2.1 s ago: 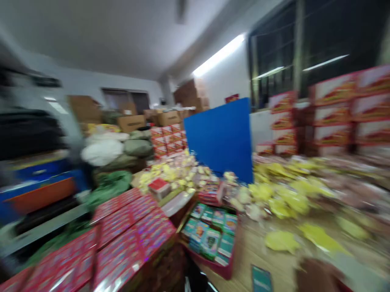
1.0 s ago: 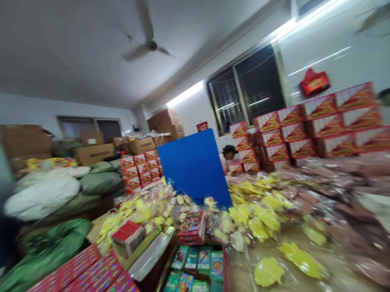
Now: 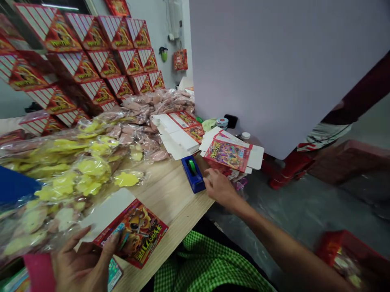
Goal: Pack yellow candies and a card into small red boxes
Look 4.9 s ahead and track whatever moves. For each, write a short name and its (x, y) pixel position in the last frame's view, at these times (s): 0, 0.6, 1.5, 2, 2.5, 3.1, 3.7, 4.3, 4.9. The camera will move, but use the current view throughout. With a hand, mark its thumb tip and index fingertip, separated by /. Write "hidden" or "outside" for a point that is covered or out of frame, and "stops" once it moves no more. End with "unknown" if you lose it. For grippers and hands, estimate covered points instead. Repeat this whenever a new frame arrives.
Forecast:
small red printed box: (133, 230) (139, 236) (144, 241) (146, 247) (127, 253) (134, 232) (134, 234) (145, 234) (132, 238)
yellow candy in clear wrapper: (127, 179) (127, 179) (127, 179) (126, 174) (137, 193) (142, 205) (128, 216) (127, 210) (126, 204)
left hand: (118, 233)/(86, 226) (114, 227)/(105, 219) (116, 233)/(120, 223) (120, 235)/(122, 224) (111, 236)/(107, 211) (115, 231)/(112, 207) (105, 233)/(115, 214) (120, 221)/(124, 207) (110, 225)/(116, 223)
right hand: (204, 181)/(201, 178) (183, 190)/(178, 189) unknown

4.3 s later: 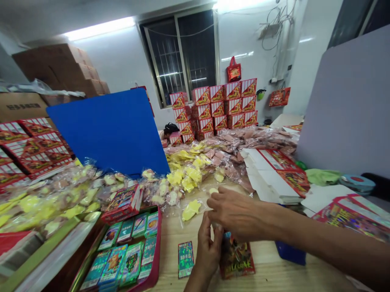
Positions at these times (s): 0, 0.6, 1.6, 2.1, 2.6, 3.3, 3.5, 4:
small red printed box: (235, 253) (230, 247) (226, 239) (223, 233) (225, 233) (227, 237) (222, 239) (229, 241)
left hand: (221, 226)/(220, 216) (221, 223)/(218, 225) (215, 228)/(206, 205) (205, 222)/(200, 215) (209, 226)/(209, 217) (216, 232)/(211, 221) (214, 233)/(210, 222) (218, 237)/(224, 233)
right hand: (223, 227)/(218, 222) (227, 206)/(221, 203) (227, 232)/(220, 224) (248, 230)/(238, 219) (242, 228)/(233, 229) (244, 236)/(232, 220) (243, 238)/(235, 240) (245, 245)/(235, 236)

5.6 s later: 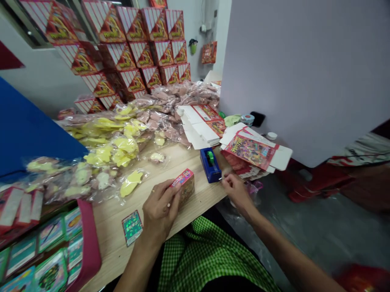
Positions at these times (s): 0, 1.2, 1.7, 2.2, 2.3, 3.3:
small red printed box: (182, 187) (185, 181) (58, 173) outside stops
left hand: (178, 191)/(181, 187) (182, 183)/(182, 184) outside outside (51, 257)/(47, 254) (155, 221)/(150, 229)
right hand: (222, 181)/(224, 186) (182, 186)/(188, 166) (196, 197)/(194, 186) (200, 198)/(192, 193) stops

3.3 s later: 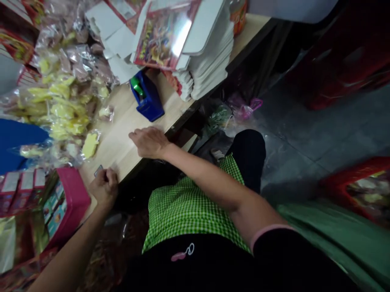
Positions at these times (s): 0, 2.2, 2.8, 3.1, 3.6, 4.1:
right hand: (138, 142)/(133, 141) (217, 161)/(212, 159) (208, 157)/(208, 157) (211, 162)/(212, 161) (244, 154)/(238, 149) (240, 160)/(233, 155)

